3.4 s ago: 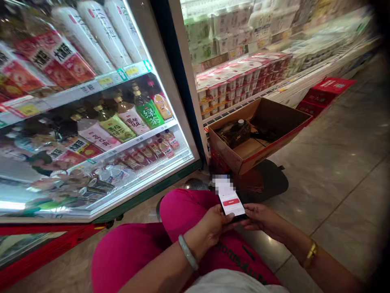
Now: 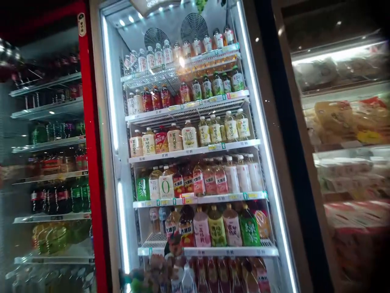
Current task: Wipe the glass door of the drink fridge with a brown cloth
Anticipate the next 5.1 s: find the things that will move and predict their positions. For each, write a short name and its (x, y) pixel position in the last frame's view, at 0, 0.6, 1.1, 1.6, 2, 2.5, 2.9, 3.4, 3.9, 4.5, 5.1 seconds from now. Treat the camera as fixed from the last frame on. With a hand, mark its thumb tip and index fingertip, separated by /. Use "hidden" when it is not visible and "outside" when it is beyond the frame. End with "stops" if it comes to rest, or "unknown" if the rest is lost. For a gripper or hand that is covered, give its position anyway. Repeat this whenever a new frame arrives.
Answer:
brown cloth: hidden hidden (209, 116) (201, 72) (169, 85) (164, 68) (202, 56) (184, 63) (184, 39) (180, 31) (162, 30)

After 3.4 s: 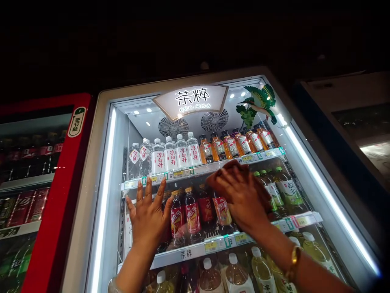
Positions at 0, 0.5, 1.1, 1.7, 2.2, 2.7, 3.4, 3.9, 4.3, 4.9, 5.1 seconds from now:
brown cloth: (240, 186) (228, 146) (218, 135) (189, 134) (169, 139) (151, 184) (198, 199) (218, 205) (250, 154) (291, 155) (281, 163)
left hand: (169, 197)/(164, 181) (172, 180)/(166, 165) (172, 164)/(168, 150) (147, 174)/(144, 158) (137, 179)/(135, 163) (131, 209)/(126, 192) (147, 229)/(135, 209) (177, 222)/(167, 202) (202, 200)/(194, 181) (240, 178)/(230, 160) (247, 172)/(234, 156)
right hand: (230, 193)/(218, 176) (210, 151)/(212, 137) (202, 138)/(204, 125) (175, 137)/(175, 126) (156, 144)/(153, 133) (139, 194)/(131, 180) (184, 215)/(176, 195) (206, 221)/(195, 200) (242, 166)/(234, 151) (277, 160)/(269, 145) (270, 172)/(261, 155)

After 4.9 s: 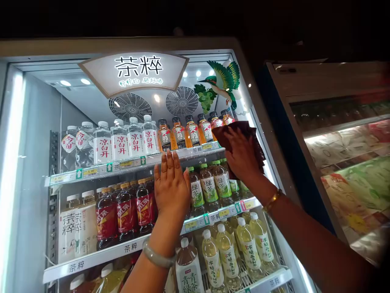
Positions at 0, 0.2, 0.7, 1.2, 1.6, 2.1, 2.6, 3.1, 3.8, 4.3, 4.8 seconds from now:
brown cloth: (241, 146) (229, 155) (242, 146) (251, 167) (266, 212) (231, 244) (154, 270) (114, 250) outside outside outside
left hand: (186, 171)/(175, 152) (195, 164)/(182, 146) (209, 162)/(198, 144) (207, 183)/(198, 164) (206, 210)/(198, 189) (179, 233)/(174, 210) (116, 260)/(108, 237) (69, 280)/(63, 253) outside outside outside
right hand: (227, 151)/(223, 135) (219, 164)/(212, 146) (230, 156)/(225, 138) (237, 178)/(230, 158) (250, 220)/(241, 199) (215, 253)/(205, 228) (140, 287)/(129, 257) (91, 277)/(84, 246) outside outside outside

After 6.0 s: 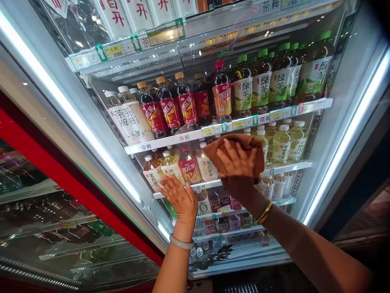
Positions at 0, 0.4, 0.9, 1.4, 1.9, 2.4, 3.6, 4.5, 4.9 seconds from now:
brown cloth: (236, 155) (262, 174) (276, 175) (311, 149) (342, 153) (326, 179) (308, 209) (270, 214) (273, 208)
left hand: (188, 184)/(171, 174) (216, 181)/(204, 169) (252, 180)/(248, 164) (267, 174)/(260, 159) (287, 177)/(287, 159) (281, 190)/(287, 176) (264, 209)/(269, 204) (250, 213)/(250, 206) (240, 217)/(241, 211)
right hand: (221, 169)/(216, 154) (247, 182)/(240, 172) (265, 183)/(259, 173) (296, 160)/(292, 145) (319, 162)/(317, 149) (310, 183)/(300, 174) (292, 205)/(298, 198) (255, 219)/(255, 210) (257, 212)/(258, 202)

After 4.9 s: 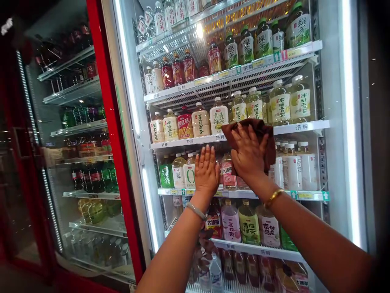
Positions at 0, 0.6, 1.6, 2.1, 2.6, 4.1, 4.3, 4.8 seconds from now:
brown cloth: (250, 142) (224, 148) (182, 172) (164, 152) (166, 162) (204, 220) (237, 229) (268, 239)
left hand: (217, 166)/(214, 150) (187, 167)/(183, 152) (165, 174)/(160, 161) (157, 178)/(151, 166) (151, 186)/(146, 174) (187, 222)/(180, 208) (194, 225)/(187, 210) (242, 234)/(236, 216)
right hand: (232, 151)/(230, 133) (208, 155)/(207, 139) (170, 181)/(163, 168) (150, 164)/(147, 153) (153, 172)/(149, 161) (194, 232)/(188, 218) (228, 235)/(220, 219) (258, 248)/(251, 232)

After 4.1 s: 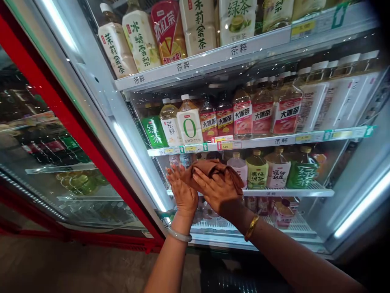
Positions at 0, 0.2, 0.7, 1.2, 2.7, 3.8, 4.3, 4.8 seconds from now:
brown cloth: (214, 176) (258, 179) (293, 184) (354, 180) (288, 213) (207, 212) (183, 203) (169, 206)
left hand: (191, 180)/(181, 166) (200, 182)/(191, 168) (261, 184)/(258, 166) (307, 187)/(318, 166) (248, 215)/(250, 199) (193, 211)/(190, 196) (176, 205)/(170, 193) (168, 206)/(160, 195)
right hand: (203, 190)/(193, 176) (244, 187)/(236, 172) (279, 193)/(273, 180) (329, 190)/(328, 175) (273, 219)/(271, 207) (199, 217)/(191, 209) (174, 211)/(168, 200) (163, 213)/(155, 203)

